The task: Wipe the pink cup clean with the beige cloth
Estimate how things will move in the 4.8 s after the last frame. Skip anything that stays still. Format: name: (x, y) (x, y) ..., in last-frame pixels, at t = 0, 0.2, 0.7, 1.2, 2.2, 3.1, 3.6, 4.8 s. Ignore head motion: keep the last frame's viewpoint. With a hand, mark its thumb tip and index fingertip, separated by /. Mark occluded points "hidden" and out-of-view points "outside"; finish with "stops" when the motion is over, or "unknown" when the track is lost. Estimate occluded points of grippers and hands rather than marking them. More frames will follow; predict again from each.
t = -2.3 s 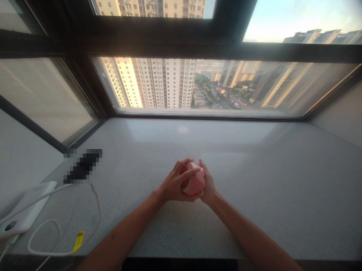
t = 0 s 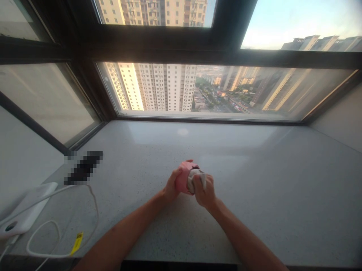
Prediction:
beige cloth: (196, 181) (217, 162) (211, 162) (192, 161) (194, 165) (192, 165) (192, 165) (183, 165)
left hand: (180, 167)/(191, 163) (180, 167)/(189, 165) (184, 170)/(190, 165) (186, 171)/(191, 166) (182, 170)/(189, 165) (192, 179)/(187, 163) (189, 179)/(188, 163) (188, 174)/(184, 169)
right hand: (195, 172)/(197, 186) (221, 168)/(209, 163) (223, 153)/(213, 154) (195, 172)/(186, 161) (190, 177)/(188, 160) (195, 171)/(191, 159) (195, 171)/(190, 159) (184, 175)/(180, 161)

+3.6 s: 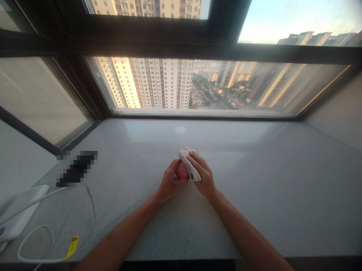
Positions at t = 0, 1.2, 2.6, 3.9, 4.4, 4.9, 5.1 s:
beige cloth: (190, 163) (181, 163) (182, 165) (194, 158) (192, 162) (181, 164) (189, 163)
left hand: (187, 177)/(186, 161) (186, 172)/(182, 167) (187, 173)/(183, 166) (190, 175)/(185, 162) (188, 176)/(185, 165) unknown
right hand: (192, 169)/(188, 157) (182, 173)/(177, 159) (184, 174)/(179, 161) (195, 160)/(189, 152) (192, 166)/(187, 154) (183, 175)/(177, 162) (190, 168)/(184, 155)

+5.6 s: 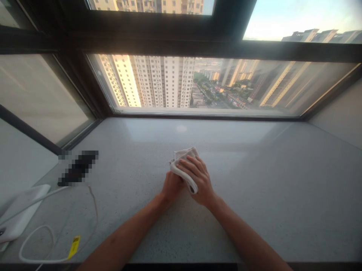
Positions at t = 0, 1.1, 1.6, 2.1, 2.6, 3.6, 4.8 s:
beige cloth: (184, 166) (199, 159) (183, 166) (196, 160) (183, 170) (199, 158) (184, 166)
right hand: (186, 177)/(179, 165) (201, 161)/(195, 152) (186, 177)/(180, 164) (195, 170)/(190, 156) (185, 179)/(178, 167) (201, 159)/(194, 152) (187, 175)/(181, 163)

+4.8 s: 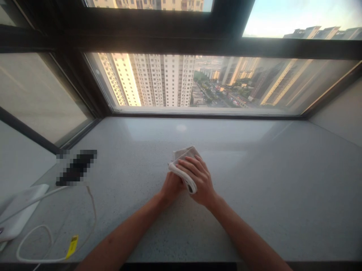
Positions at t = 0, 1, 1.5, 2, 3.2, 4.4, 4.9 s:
beige cloth: (183, 166) (194, 161) (196, 159) (183, 165) (183, 164) (187, 162) (185, 166)
left hand: (190, 181)/(188, 176) (190, 181)/(188, 168) (189, 179)/(186, 166) unknown
right hand: (186, 174)/(180, 163) (196, 163)/(189, 154) (197, 163)/(192, 153) (185, 173)/(180, 163) (188, 170)/(182, 158) (191, 170)/(185, 160) (191, 170)/(190, 154)

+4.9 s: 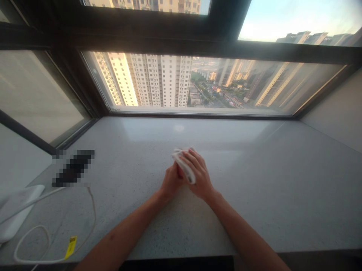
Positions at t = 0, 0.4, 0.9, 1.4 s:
pink faceted cup: (181, 169) (183, 168) (186, 167) (189, 165)
beige cloth: (184, 164) (184, 163) (193, 157) (198, 157)
right hand: (190, 168)/(189, 153) (184, 174)/(177, 161) (195, 161)/(189, 152) (204, 156)/(196, 152)

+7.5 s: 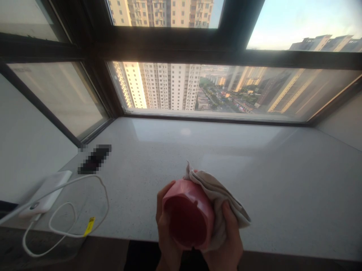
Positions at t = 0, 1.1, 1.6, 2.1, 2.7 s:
pink faceted cup: (188, 215) (207, 196) (211, 209) (184, 157) (196, 154)
beige cloth: (219, 203) hidden hidden (250, 200) (177, 192)
left hand: (165, 203)/(174, 187) (227, 227)/(200, 164) (232, 239)/(215, 174) (192, 164)/(183, 142) (202, 159)/(196, 145)

